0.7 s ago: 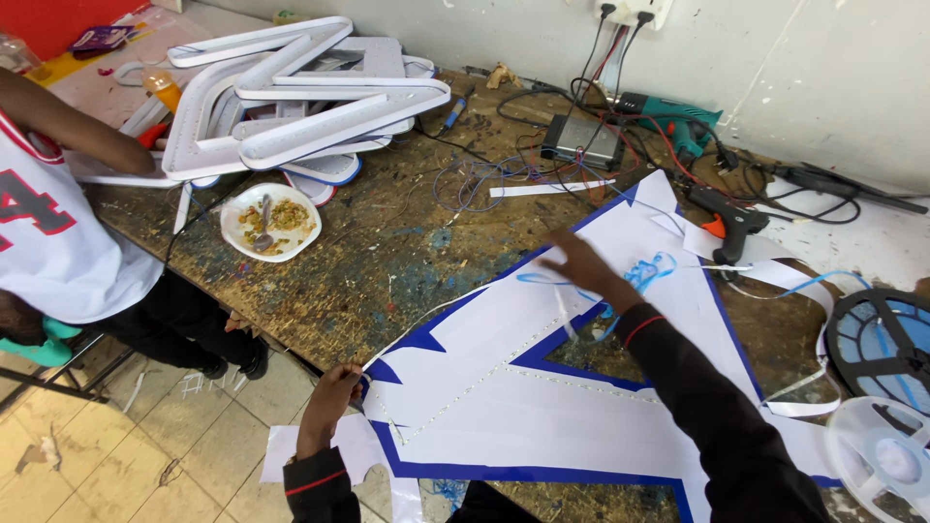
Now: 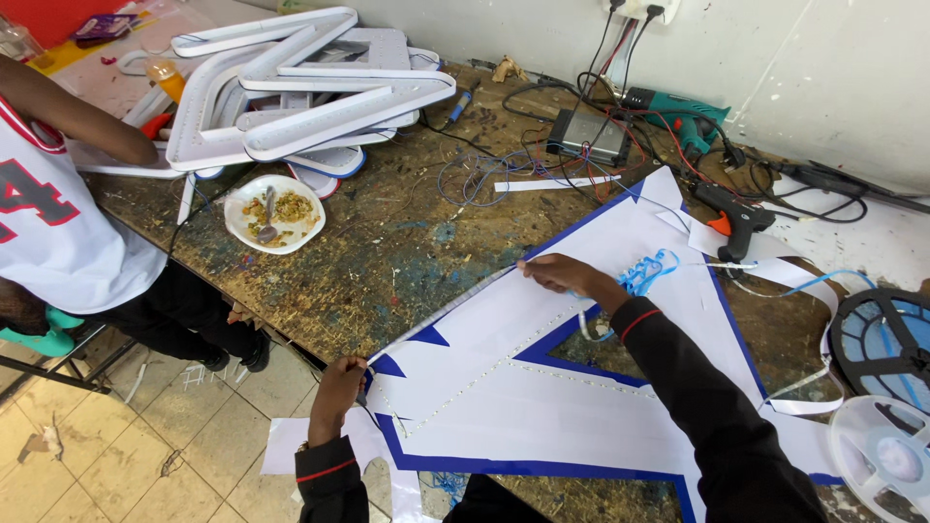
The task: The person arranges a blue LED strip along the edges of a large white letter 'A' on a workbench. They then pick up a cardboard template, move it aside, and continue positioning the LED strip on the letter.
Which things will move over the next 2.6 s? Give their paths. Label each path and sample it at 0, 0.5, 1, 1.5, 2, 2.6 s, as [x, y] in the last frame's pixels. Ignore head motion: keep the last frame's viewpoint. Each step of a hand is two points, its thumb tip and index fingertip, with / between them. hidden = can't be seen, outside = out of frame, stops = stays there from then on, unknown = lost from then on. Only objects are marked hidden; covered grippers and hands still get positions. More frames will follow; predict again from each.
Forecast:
right hand: [513, 271]/[519, 283] [541, 260]/[545, 270] [573, 219]/[578, 213] [584, 226]/[583, 219] stops

